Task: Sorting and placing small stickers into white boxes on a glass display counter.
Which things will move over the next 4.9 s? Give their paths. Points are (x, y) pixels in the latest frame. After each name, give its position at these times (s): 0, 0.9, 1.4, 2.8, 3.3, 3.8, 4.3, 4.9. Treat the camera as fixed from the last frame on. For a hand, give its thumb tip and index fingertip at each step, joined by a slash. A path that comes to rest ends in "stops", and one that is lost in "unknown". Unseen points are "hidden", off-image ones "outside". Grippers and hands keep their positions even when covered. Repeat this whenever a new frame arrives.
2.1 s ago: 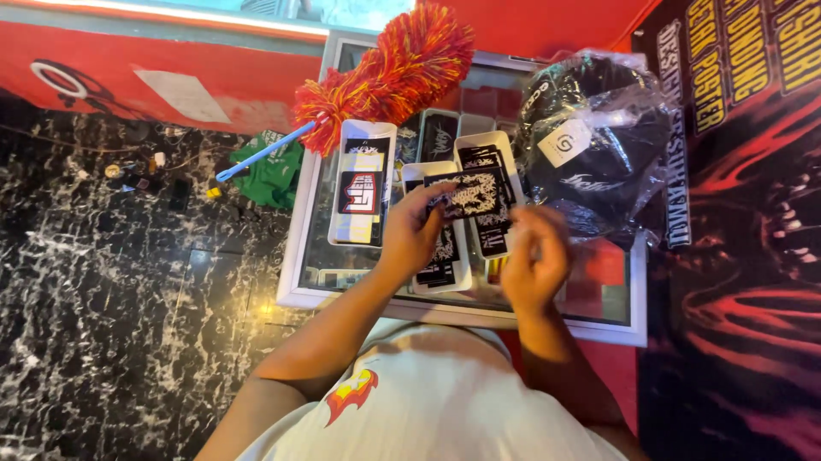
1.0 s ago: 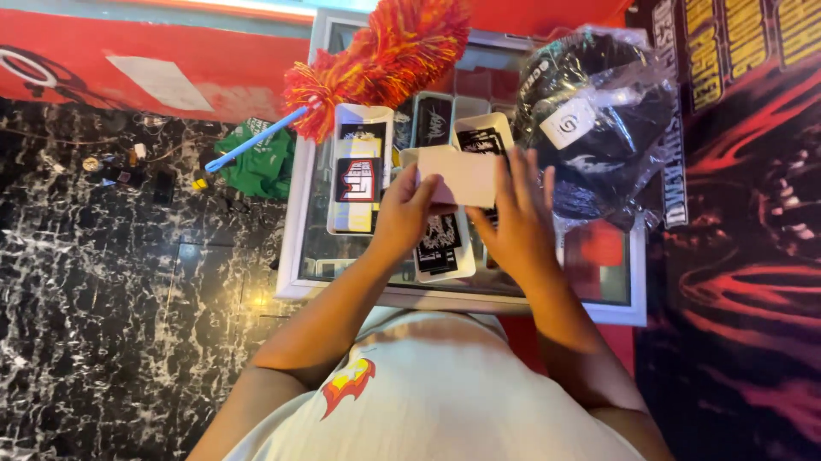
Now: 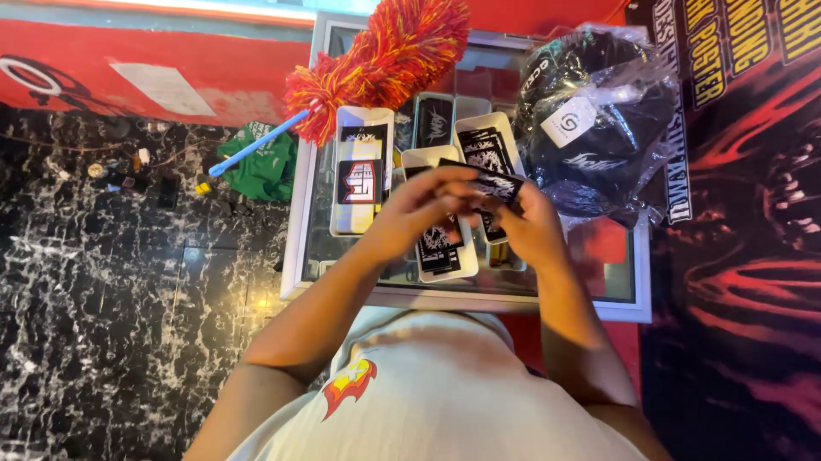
black sticker with white ornate logo: (485, 182) (464, 177) (499, 192) (495, 175) (465, 187) (493, 170) (471, 189) (491, 185)
left hand: (457, 203)/(475, 175) (450, 180)/(451, 183) (483, 204)/(489, 187) (460, 187)/(462, 163) (470, 183)/(472, 175) (455, 182)/(462, 165) (462, 182)/(465, 185) (440, 183)/(446, 175)
right hand: (492, 205)/(491, 191) (492, 189)/(492, 168) (496, 199)/(500, 180) (507, 187)/(504, 190) (488, 200)/(483, 185) (509, 184)/(508, 187) (474, 208)/(483, 174) (516, 192)/(508, 186)

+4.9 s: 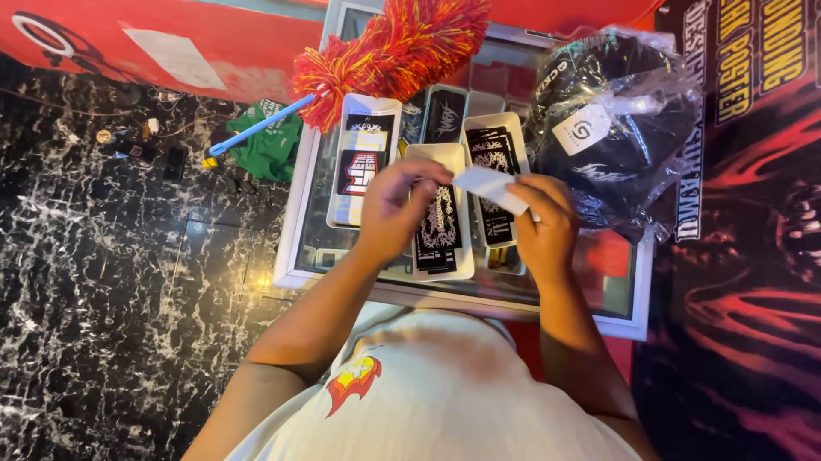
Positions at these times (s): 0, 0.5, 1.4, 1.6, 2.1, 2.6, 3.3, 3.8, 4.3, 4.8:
black sticker with white ornate logo: (491, 188) (495, 181) (495, 185) (497, 189) (500, 167) stops
black sticker with white spiky logo: (439, 220) (439, 220) (446, 216) (445, 219) (472, 182) (469, 184) (497, 213) (470, 188) (510, 187) (491, 221)
left hand: (437, 184)/(444, 176) (458, 184)/(467, 175) (439, 228)/(438, 184) (437, 220)/(438, 185) (457, 188)/(461, 176) (438, 184)/(442, 167) (452, 186)/(457, 164) (448, 193)/(458, 181) (461, 222)/(503, 181) (467, 219)/(486, 210)
right hand: (517, 197)/(509, 190) (504, 202)/(502, 196) (510, 194)/(521, 178) (499, 208)/(505, 193) (478, 228)/(469, 201) (502, 189)/(536, 156) (501, 213)/(501, 202) (528, 189)/(527, 174) (529, 192)/(537, 172) (509, 232)/(510, 196)

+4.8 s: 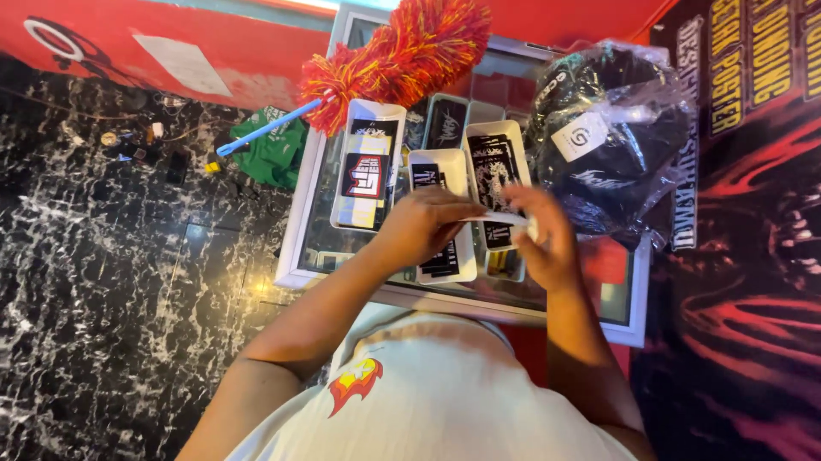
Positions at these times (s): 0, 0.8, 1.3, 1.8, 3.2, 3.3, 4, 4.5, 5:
black sticker with white spiky logo: (494, 218) (489, 197) (492, 202) (483, 192) (510, 182) (520, 183) (496, 175) stops
white box with red and black stickers: (368, 166) (368, 166) (391, 176) (386, 173) stops
left hand: (469, 220)/(488, 212) (452, 205)/(454, 160) (461, 207)/(451, 162) (465, 199)/(461, 175) (470, 190)/(453, 138) (466, 218)/(473, 182) (443, 221)/(452, 210) (411, 199)/(420, 164) (415, 195)/(419, 164)
right hand: (510, 233)/(511, 199) (502, 203)/(503, 190) (504, 207)/(513, 180) (516, 191)/(538, 167) (523, 194)/(523, 186) (531, 189)/(536, 177) (470, 221)/(472, 202) (460, 181)/(467, 151) (465, 177)/(464, 160)

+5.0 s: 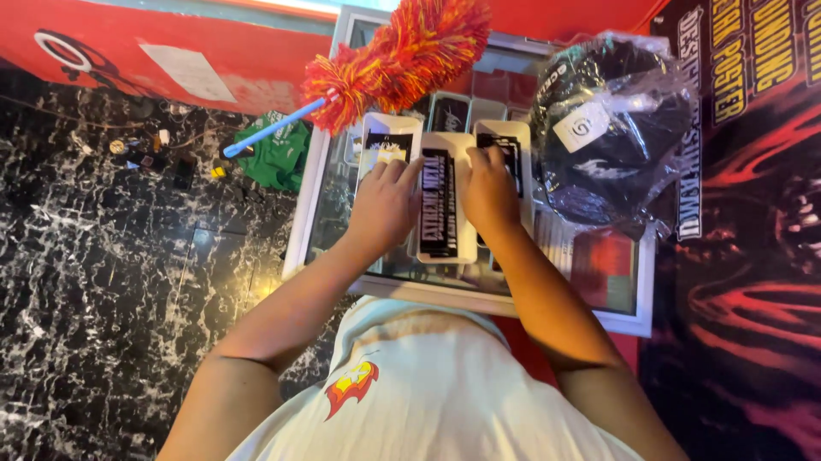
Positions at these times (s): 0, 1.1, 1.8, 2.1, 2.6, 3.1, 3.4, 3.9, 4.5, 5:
long black Extreme Metal sticker: (436, 202) (433, 200) (437, 207) (437, 201) (446, 201) (467, 172) (458, 170) (462, 172) (453, 149) (464, 180)
left hand: (420, 190)/(423, 160) (429, 198)/(429, 165) (450, 164)/(452, 158) (453, 163)/(452, 155) (446, 162)/(453, 156) (445, 161)/(447, 151) (454, 154)/(462, 156) (435, 156)/(439, 163) (443, 161)/(449, 156) (470, 179)/(476, 179)
right hand: (469, 172)/(467, 155) (444, 224)/(433, 175) (447, 205)/(457, 186) (445, 200)/(454, 189) (461, 186)/(467, 175) (486, 171)/(494, 158) (468, 172)/(485, 129) (480, 183)/(490, 163) (450, 205)/(452, 194) (476, 161)/(484, 129)

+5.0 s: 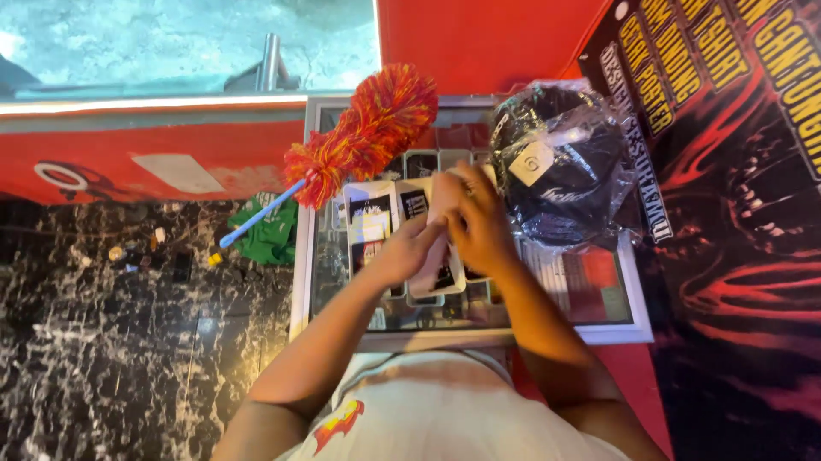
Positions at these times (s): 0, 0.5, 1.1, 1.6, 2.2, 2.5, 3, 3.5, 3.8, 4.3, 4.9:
long black Extreme Metal sticker: (439, 230) (460, 217) (436, 205) (453, 218) (483, 202) (449, 202) (428, 218) (491, 213) (492, 217) (425, 223) (470, 205)
left hand: (446, 227)/(453, 225) (428, 231)/(431, 210) (402, 202)/(413, 186) (410, 213)/(420, 200) (437, 235)/(419, 177) (450, 227)/(447, 185) (415, 226)/(416, 219) (379, 210)/(386, 190) (437, 233)/(405, 191) (426, 228)/(434, 226) (430, 241)/(425, 202)
right hand: (449, 210)/(450, 182) (500, 209)/(505, 190) (458, 224)/(477, 181) (484, 225)/(487, 203) (507, 208)/(511, 192) (436, 257)/(442, 211) (459, 224)/(470, 187) (496, 215)/(485, 202) (495, 217)/(485, 211) (438, 259)/(420, 217) (495, 224)/(493, 202)

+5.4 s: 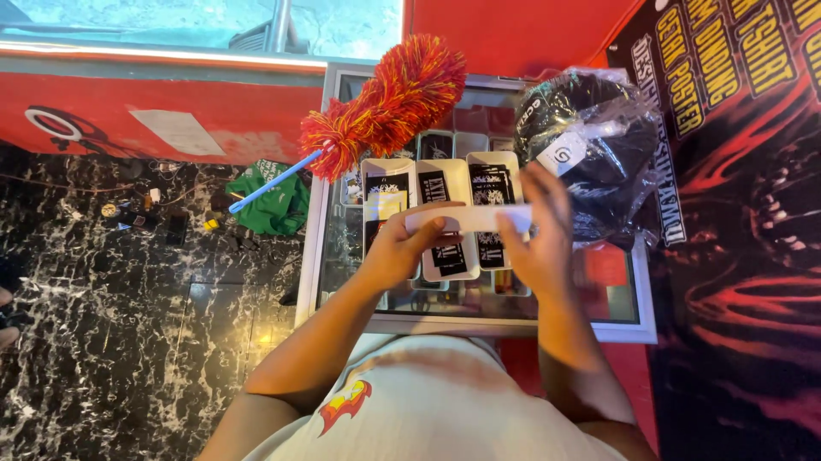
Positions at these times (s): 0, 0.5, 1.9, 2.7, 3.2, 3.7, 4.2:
long black Extreme Metal sticker: (467, 219) (477, 214) (471, 233) (460, 223) (456, 219) (444, 210) (465, 222)
left hand: (444, 219)/(457, 206) (455, 250)/(461, 230) (438, 237)/(446, 230) (437, 244)/(443, 209) (446, 225)/(445, 197) (445, 220)/(455, 203) (423, 219)/(433, 192)
right hand: (505, 210)/(519, 175) (511, 216)/(499, 217) (497, 245)/(515, 203) (474, 242)/(480, 208) (460, 233)/(466, 221) (470, 236)/(478, 217) (496, 232)/(499, 222)

